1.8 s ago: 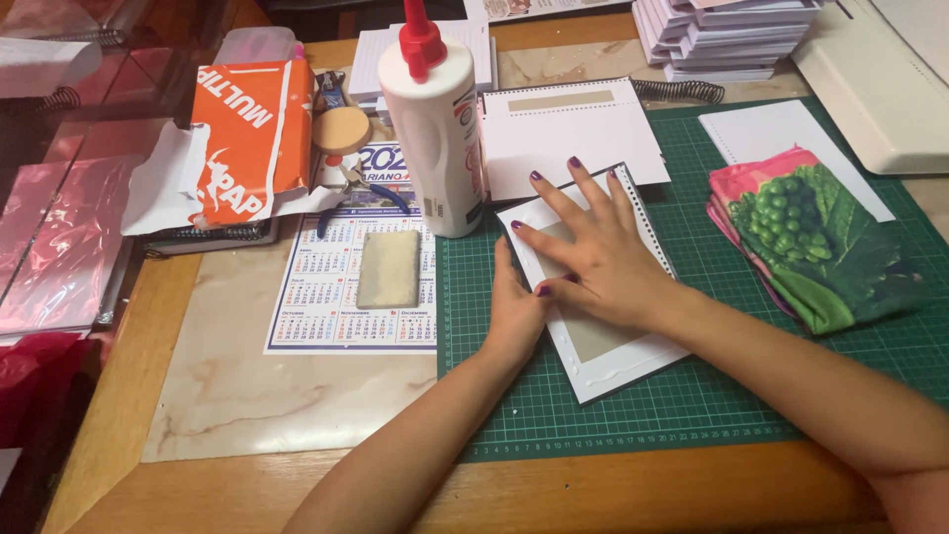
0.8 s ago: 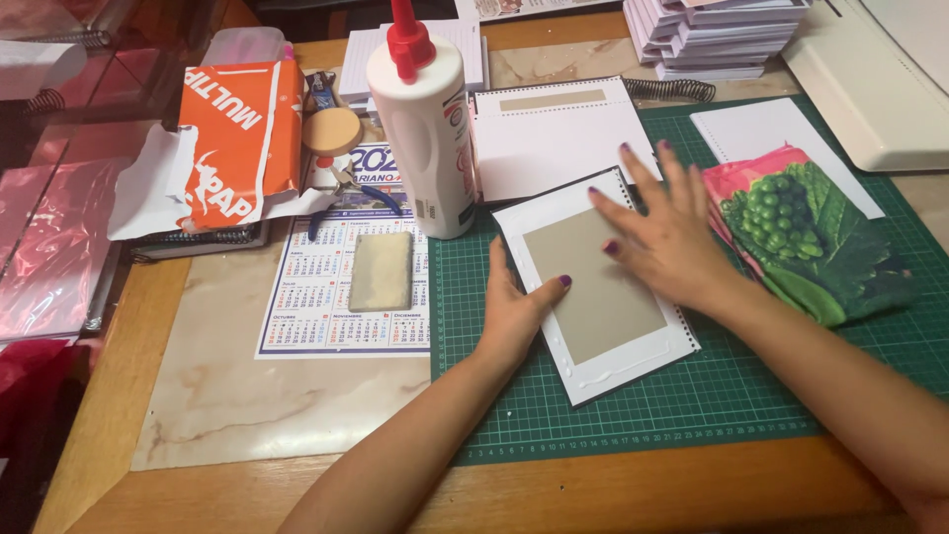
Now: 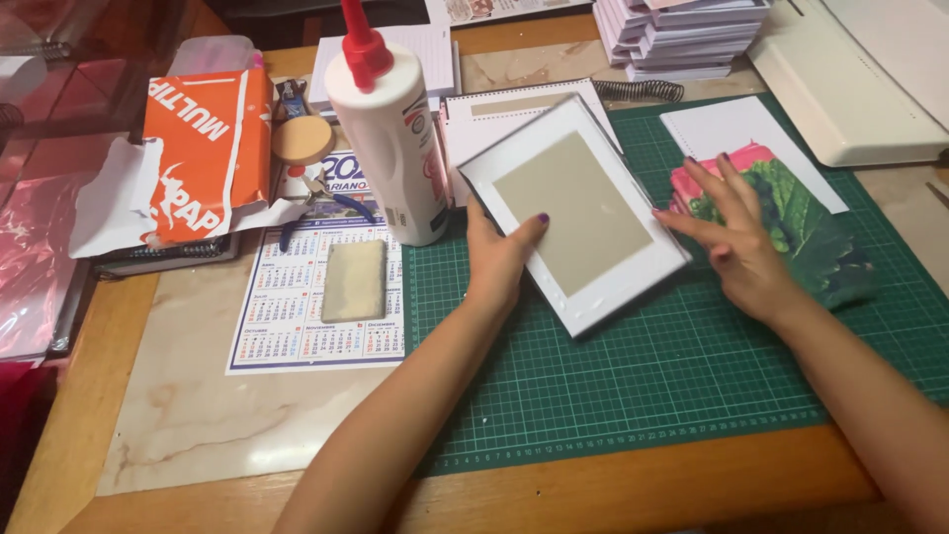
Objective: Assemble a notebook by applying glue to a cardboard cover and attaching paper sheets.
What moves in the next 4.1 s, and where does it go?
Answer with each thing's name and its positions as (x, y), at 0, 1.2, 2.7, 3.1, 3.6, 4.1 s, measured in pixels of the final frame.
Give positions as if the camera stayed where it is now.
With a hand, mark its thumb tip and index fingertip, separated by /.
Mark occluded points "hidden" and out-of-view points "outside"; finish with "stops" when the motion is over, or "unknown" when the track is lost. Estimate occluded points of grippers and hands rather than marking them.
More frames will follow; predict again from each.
white-bordered cardboard notebook cover: (572, 214) (572, 193) (603, 228) (586, 267) (612, 176) (612, 190)
left hand: (541, 218)/(501, 183) (538, 206)/(496, 182) (571, 218)/(545, 169) (577, 250)/(565, 192) (563, 196)/(526, 165) (566, 217)/(523, 179)
right hand: (720, 246)/(660, 219) (658, 332)/(620, 270) (673, 221)/(698, 93) (632, 234)/(608, 125) (676, 175)/(722, 85) (648, 167)/(643, 107)

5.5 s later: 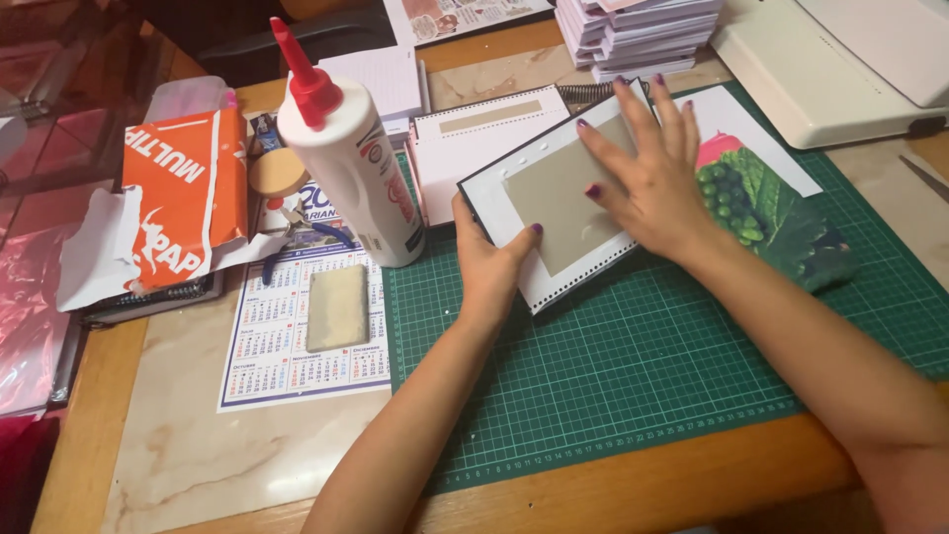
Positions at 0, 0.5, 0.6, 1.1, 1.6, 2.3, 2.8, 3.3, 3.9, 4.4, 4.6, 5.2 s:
white-bordered cardboard notebook cover: (575, 196) (577, 204) (577, 205) (587, 210) (576, 200) (560, 182) (573, 170) (654, 227) (581, 309) stops
left hand: (537, 225)/(493, 193) (544, 232)/(496, 194) (539, 231)/(496, 196) (547, 233)/(478, 196) (536, 230)/(494, 196) (517, 218)/(455, 176) (535, 224)/(457, 191) (470, 211)/(424, 137) (564, 299)/(554, 300) (556, 347)/(554, 314) (557, 344)/(554, 313) (569, 348)/(547, 326)
right hand: (594, 187)/(572, 128) (537, 238)/(512, 176) (539, 238)/(517, 178) (526, 272)/(493, 203) (612, 172)/(608, 118) (618, 245)/(610, 174) (641, 164)/(662, 139) (646, 167)/(601, 94) (544, 248)/(521, 196) (606, 336)/(567, 301) (616, 325)/(581, 304) (682, 235)/(663, 198)

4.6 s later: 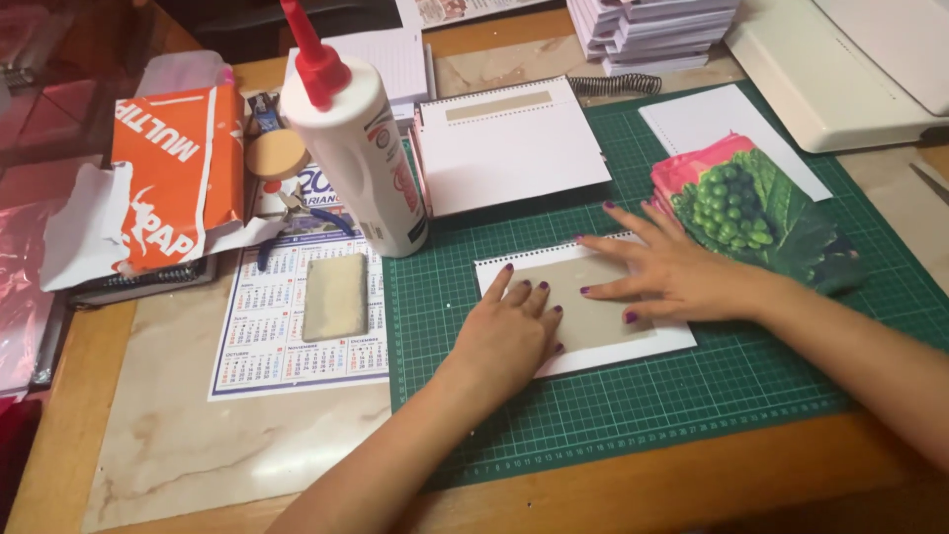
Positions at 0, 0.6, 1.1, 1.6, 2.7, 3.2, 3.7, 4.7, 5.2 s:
white hole-punched paper sheet: (513, 157) (513, 157) (513, 157) (519, 161) (607, 140) (597, 290) (597, 293) stops
left hand: (560, 341)/(558, 310) (573, 346)/(551, 323) (572, 331)/(552, 330) (504, 205)/(527, 175) (543, 236)/(532, 176) (491, 317)/(493, 279) (496, 328)/(494, 285) (503, 338)/(497, 284) (501, 336)/(497, 286)
right hand: (622, 325)/(587, 302) (689, 236)/(671, 198) (695, 238)/(690, 219) (683, 258)/(669, 202) (672, 153)/(674, 107) (663, 271)/(675, 193) (662, 276)/(674, 203) (660, 273)/(669, 205) (667, 273)/(682, 205)

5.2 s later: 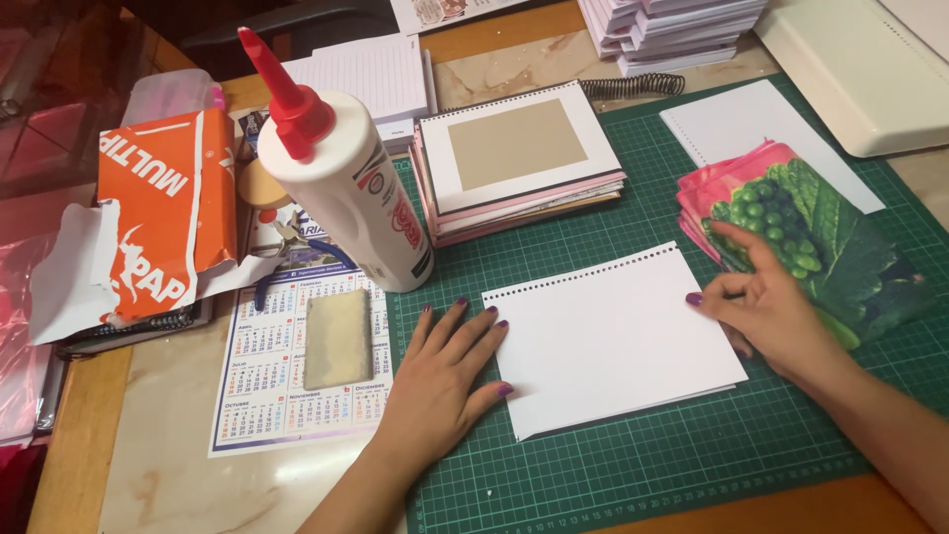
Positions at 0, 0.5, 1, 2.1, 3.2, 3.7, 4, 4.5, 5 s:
white hole-punched paper sheet: (611, 340) (602, 346) (602, 346) (601, 339) (582, 324) stops
left hand: (512, 385)/(505, 326) (502, 379)/(502, 317) (440, 337)/(443, 284) (499, 324)/(499, 311) (480, 317)/(477, 308) (479, 317)/(481, 305) (478, 318)/(482, 303) (463, 306)/(458, 330) (463, 307)/(466, 330)
right hand: (694, 304)/(710, 225) (706, 297)/(725, 232) (716, 263)/(723, 219) (733, 208)/(755, 158) (654, 252)/(655, 230) (660, 247)/(668, 236) (657, 248)/(665, 236) (663, 250)/(672, 232) (662, 235)/(662, 239)

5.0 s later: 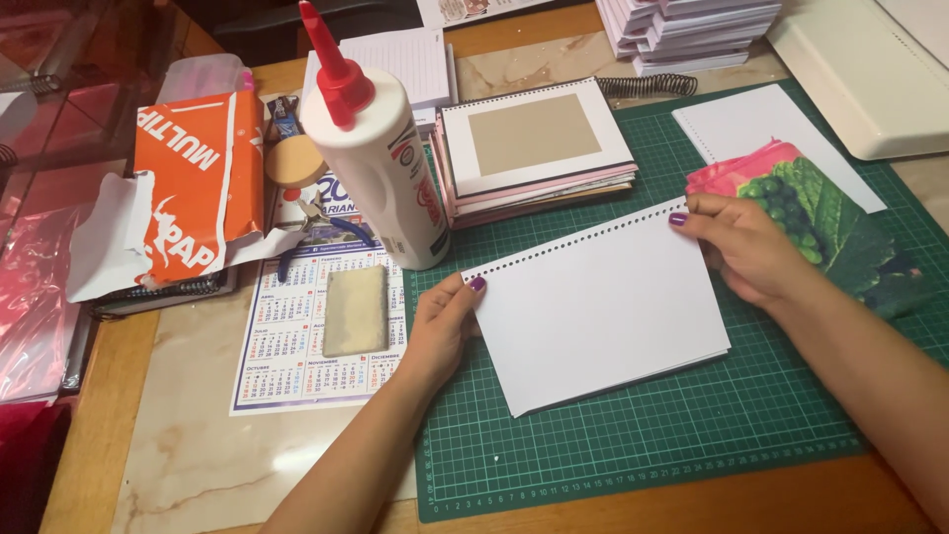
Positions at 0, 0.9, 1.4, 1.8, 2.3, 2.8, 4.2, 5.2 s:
white hole-punched paper sheet: (596, 304) (585, 308) (595, 318) (590, 321) (586, 328) stops
left hand: (480, 284)/(482, 305) (471, 275)/(480, 247) (586, 346)/(569, 291) (596, 337)/(565, 285) (594, 340)/(566, 285) (591, 340)/(564, 286) (486, 302)/(489, 265) (465, 299)/(460, 258)
right hand: (672, 224)/(671, 227) (666, 225)/(664, 236) (653, 245)/(654, 261) (658, 243)/(652, 259) (592, 324)/(565, 283) (636, 305)/(608, 265) (754, 179)/(685, 198) (692, 238)/(675, 222)

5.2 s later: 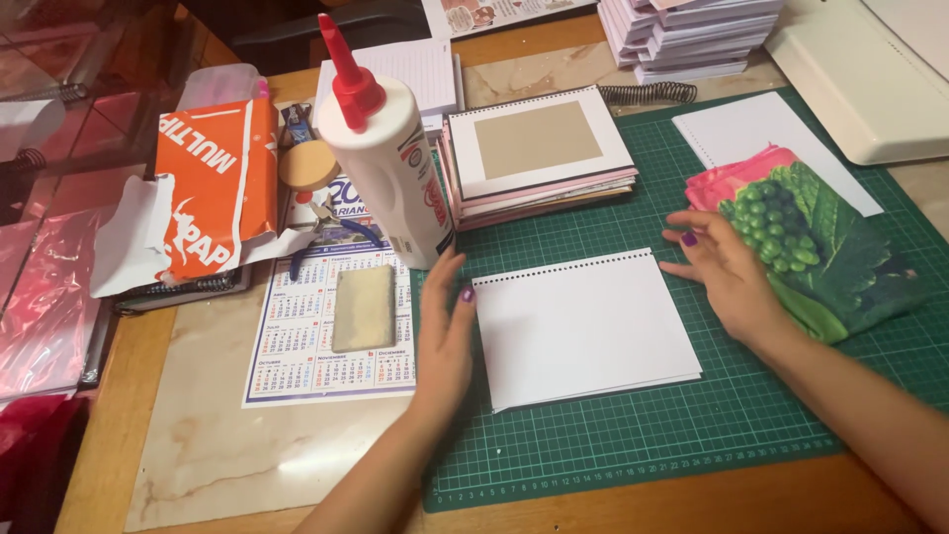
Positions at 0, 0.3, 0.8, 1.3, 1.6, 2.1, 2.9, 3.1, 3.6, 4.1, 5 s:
white hole-punched paper sheet: (584, 328) (584, 328) (581, 307) (585, 309) (587, 313) (585, 321) (578, 330) stops
gray-beige rectangular smoothing pad: (363, 307) (363, 307) (363, 307) (363, 307) (363, 307) (363, 307) (363, 307) (363, 307) (358, 310) (397, 293) (549, 252)
left hand: (466, 296)/(462, 257) (449, 290)/(440, 260) (485, 297)/(448, 246) (481, 276)/(490, 281) (484, 278)/(490, 282) (459, 275)/(449, 244) (574, 362)/(560, 321) (568, 354)/(557, 325) (560, 349)/(556, 332) (564, 353)/(554, 332) (570, 359)/(566, 320)
right hand: (687, 239)/(671, 224) (701, 227)/(692, 215) (667, 250)/(666, 227) (672, 253)/(667, 245) (684, 242)/(677, 252) (669, 247)/(668, 249) (629, 256)/(625, 243) (491, 291)/(478, 280) (365, 311)/(332, 319) (429, 292)/(406, 286) (557, 264)/(524, 233)

